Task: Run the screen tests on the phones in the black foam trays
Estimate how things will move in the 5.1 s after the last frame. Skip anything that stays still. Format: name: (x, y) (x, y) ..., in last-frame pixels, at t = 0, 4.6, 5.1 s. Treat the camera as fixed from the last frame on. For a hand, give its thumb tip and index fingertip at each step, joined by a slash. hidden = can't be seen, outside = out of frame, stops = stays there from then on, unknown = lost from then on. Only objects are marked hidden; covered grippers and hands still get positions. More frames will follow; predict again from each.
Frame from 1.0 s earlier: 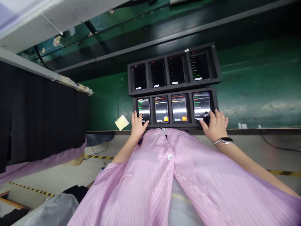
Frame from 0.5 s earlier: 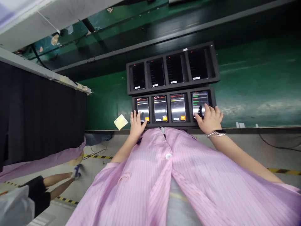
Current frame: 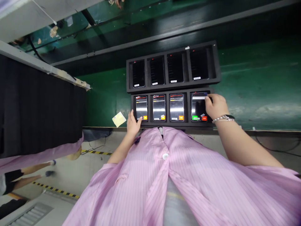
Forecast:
right hand: (205, 98)/(205, 96) (195, 120)/(202, 110) (208, 119)/(213, 119)

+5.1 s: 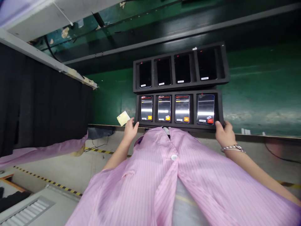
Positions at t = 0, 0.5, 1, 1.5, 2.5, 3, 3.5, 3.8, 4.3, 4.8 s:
left hand: (139, 123)/(138, 121) (132, 112)/(132, 113) (137, 122)/(137, 117) (124, 122)/(121, 113) (136, 123)/(137, 117) (141, 119)/(136, 112) (156, 125)/(157, 118) (158, 127)/(161, 120) (157, 127)/(157, 119) (161, 125)/(159, 115)

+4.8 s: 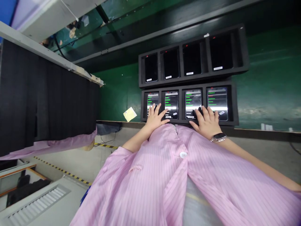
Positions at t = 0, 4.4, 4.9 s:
left hand: (168, 120)/(167, 110) (134, 111)/(137, 110) (137, 109)/(138, 107)
right hand: (190, 121)/(195, 109) (243, 108)/(241, 113) unknown

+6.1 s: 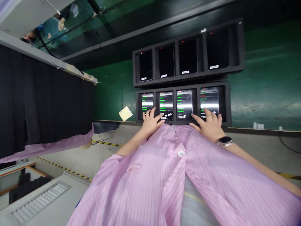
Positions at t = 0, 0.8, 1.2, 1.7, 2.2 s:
left hand: (163, 120)/(163, 114) (165, 115)/(162, 104) (164, 114)/(160, 103) (155, 111)/(148, 102) (149, 112)/(141, 104)
right hand: (190, 122)/(191, 114) (182, 114)/(184, 104) (181, 113)/(185, 100) (191, 112)/(196, 99) (205, 110)/(213, 100)

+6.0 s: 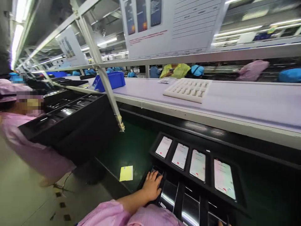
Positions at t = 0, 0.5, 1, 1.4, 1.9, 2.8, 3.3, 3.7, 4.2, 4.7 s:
left hand: (160, 190)/(162, 176) (159, 189)/(160, 184) (157, 192)/(158, 185) (166, 201)/(166, 191) (173, 210)/(174, 199) (169, 208)/(170, 193) (158, 208)/(159, 198) (157, 210)/(159, 200) (161, 194)/(162, 185) (163, 194)/(165, 182)

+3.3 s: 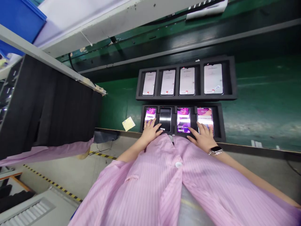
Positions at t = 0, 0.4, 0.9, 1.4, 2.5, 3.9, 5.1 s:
left hand: (161, 131)/(160, 124) (161, 131)/(161, 125) (161, 122)/(160, 116) (163, 121)/(162, 112) (161, 132)/(161, 125) (162, 130)/(160, 122) (160, 132)/(167, 129)
right hand: (187, 135)/(188, 128) (187, 136)/(188, 129) (187, 124)/(189, 119) (186, 122)/(189, 114) (185, 137)/(187, 130) (181, 131)/(184, 122) (181, 136)/(178, 127)

